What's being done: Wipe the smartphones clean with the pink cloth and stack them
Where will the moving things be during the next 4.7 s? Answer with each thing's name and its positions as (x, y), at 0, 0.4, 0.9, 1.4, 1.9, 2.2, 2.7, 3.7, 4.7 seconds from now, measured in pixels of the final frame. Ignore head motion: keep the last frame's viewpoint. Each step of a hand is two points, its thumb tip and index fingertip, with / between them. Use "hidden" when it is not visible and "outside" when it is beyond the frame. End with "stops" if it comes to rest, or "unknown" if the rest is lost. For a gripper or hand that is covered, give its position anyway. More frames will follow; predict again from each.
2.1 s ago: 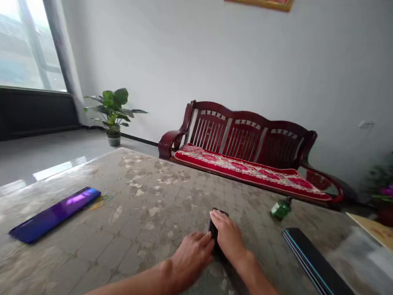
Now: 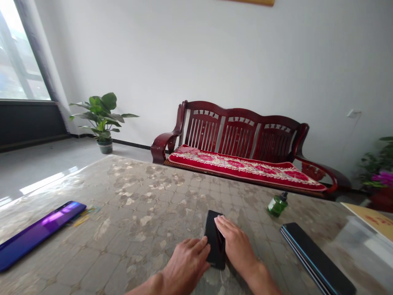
teal-backed smartphone: (215, 239) (215, 239) (216, 236) (215, 235) (215, 234) (215, 237) (214, 236) (214, 231) (219, 241)
small pink cloth: (218, 220) (219, 219) (217, 221) (216, 222) (218, 221) (216, 228) (215, 236) (232, 238) (224, 230)
left hand: (207, 264)/(210, 253) (206, 263)/(210, 252) (207, 259)/(211, 248) (207, 259)/(211, 246) (207, 257)/(213, 247) (207, 254)/(211, 251) (204, 251)/(208, 250) (214, 255)/(215, 232) (209, 250)/(213, 248)
right hand: (228, 234)/(214, 220) (229, 233)/(216, 219) (226, 234)/(213, 221) (224, 236)/(211, 223) (228, 235)/(214, 223) (226, 241)/(211, 228) (225, 250)/(209, 237) (240, 250)/(227, 233) (234, 249)/(221, 232)

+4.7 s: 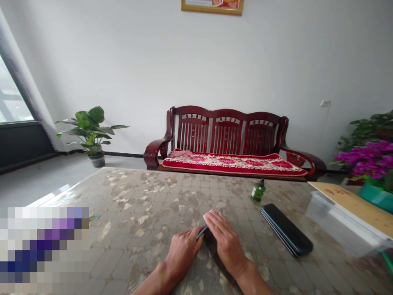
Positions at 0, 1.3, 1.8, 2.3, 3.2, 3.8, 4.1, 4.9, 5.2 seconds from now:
teal-backed smartphone: (208, 227) (206, 223) (205, 224) (207, 223) (209, 223) (196, 224) (194, 222) (195, 219) (197, 222)
small pink cloth: (208, 216) (223, 214) (224, 215) (225, 213) (223, 213) (202, 204) (198, 202) (209, 212) (208, 215)
left hand: (199, 235)/(203, 234) (196, 231)/(200, 229) (193, 225)/(197, 220) (196, 229)/(201, 222) (195, 228)/(200, 223) (191, 222)/(190, 230) (190, 218)/(192, 220) (193, 217)/(193, 214) (190, 218)/(188, 215)
right hand: (217, 230)/(205, 217) (225, 217)/(219, 206) (224, 215)/(219, 207) (226, 216)/(221, 205) (227, 216)/(220, 205) (212, 217)/(199, 205) (207, 216)/(196, 203) (204, 212)/(201, 205) (206, 214)/(198, 208)

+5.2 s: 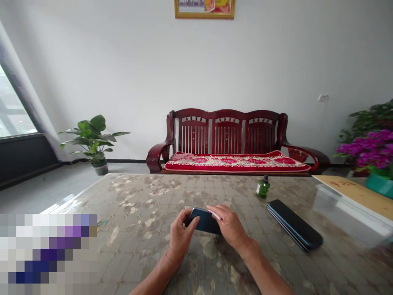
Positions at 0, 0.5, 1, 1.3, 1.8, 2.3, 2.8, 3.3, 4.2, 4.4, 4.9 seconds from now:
small pink cloth: (214, 214) (216, 212) (217, 210) (217, 209) (217, 209) (218, 211) (226, 210) (219, 211) (221, 207) (220, 209) (217, 217)
left hand: (197, 217)/(195, 215) (198, 223)/(199, 221) (198, 222)/(198, 222) (197, 222)/(197, 222) (196, 222)/(196, 222) (195, 222)/(196, 220) (195, 221)/(194, 220) (201, 222)/(201, 223) (199, 219)/(200, 224) (202, 218)/(204, 223) (200, 220)/(200, 214)
right hand: (213, 213)/(205, 208) (207, 228)/(197, 216) (211, 225)/(201, 213) (224, 218)/(215, 206) (224, 218)/(214, 205) (224, 216)/(214, 204) (227, 211)/(222, 203) (225, 213)/(215, 199) (226, 212)/(220, 197) (224, 212)/(220, 201) (222, 221)/(214, 208)

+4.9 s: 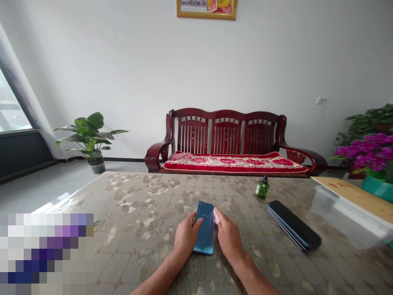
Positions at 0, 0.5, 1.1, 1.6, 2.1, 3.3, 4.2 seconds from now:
teal-backed smartphone: (204, 228) (205, 233) (205, 234) (205, 234) (204, 235) stops
small pink cloth: (216, 217) (209, 220) (209, 222) (210, 222) (205, 225) (205, 218) (200, 212)
left hand: (199, 220)/(199, 214) (200, 226)/(199, 219) (200, 265)/(204, 226) (202, 266)/(202, 235) (198, 271)/(202, 234) (200, 265)/(200, 235) (202, 268)/(200, 236)
right hand: (221, 221)/(213, 209) (217, 226)/(206, 215) (216, 226)/(205, 217) (217, 227)/(206, 215) (211, 233)/(200, 224) (211, 230)/(201, 218) (205, 222)/(197, 211)

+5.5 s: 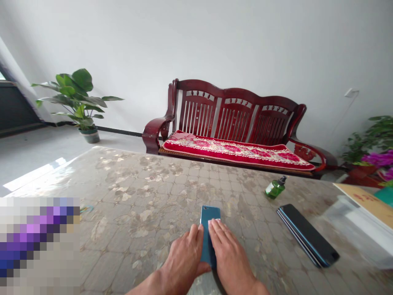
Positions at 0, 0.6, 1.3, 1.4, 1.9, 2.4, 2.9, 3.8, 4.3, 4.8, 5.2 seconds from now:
teal-backed smartphone: (210, 235) (210, 235) (210, 235) (210, 235) (210, 235) (210, 234) (209, 233) (211, 233) (212, 235) (211, 233) (212, 223)
small pink cloth: (214, 222) (208, 222) (209, 210) (208, 216) (213, 212) (208, 211) (205, 212) (214, 240) (214, 242) (215, 240) (222, 227)
left hand: (202, 266)/(204, 232) (203, 265)/(204, 236) (203, 265)/(203, 246) unknown
right hand: (222, 242)/(207, 223) (213, 238)/(201, 223) (212, 224)/(203, 211) (213, 231)/(202, 217) (219, 227)/(208, 212) (212, 224)/(203, 212) (210, 225)/(199, 214) (221, 261)/(207, 243) (225, 262)/(208, 244) (224, 259)/(209, 243) (229, 242)/(214, 229)

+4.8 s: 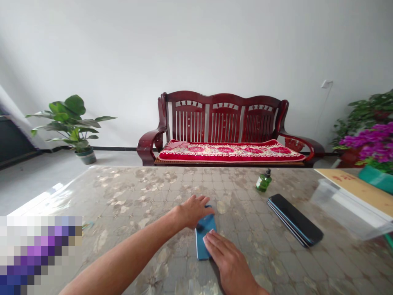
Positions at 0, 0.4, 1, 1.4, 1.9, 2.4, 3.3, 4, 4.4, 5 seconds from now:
teal-backed smartphone: (206, 232) (206, 222) (201, 223) stops
small pink cloth: (209, 237) (215, 224) (206, 215) (212, 214) (216, 215) (215, 224) (200, 215) (218, 220) (208, 219) (212, 214)
left hand: (196, 225)/(212, 215) (193, 230)/(195, 213) (194, 235)/(195, 216) (194, 236)/(194, 217) (194, 236)/(195, 216) (192, 238)/(195, 218) stops
right hand: (219, 253)/(203, 240) (223, 237)/(208, 227) (213, 225)/(202, 213) (221, 225)/(208, 212) (224, 227)/(211, 214) (224, 239)/(208, 225) (209, 227)/(197, 215) (227, 235)/(210, 220) (217, 233)/(202, 220) (219, 224)/(207, 212)

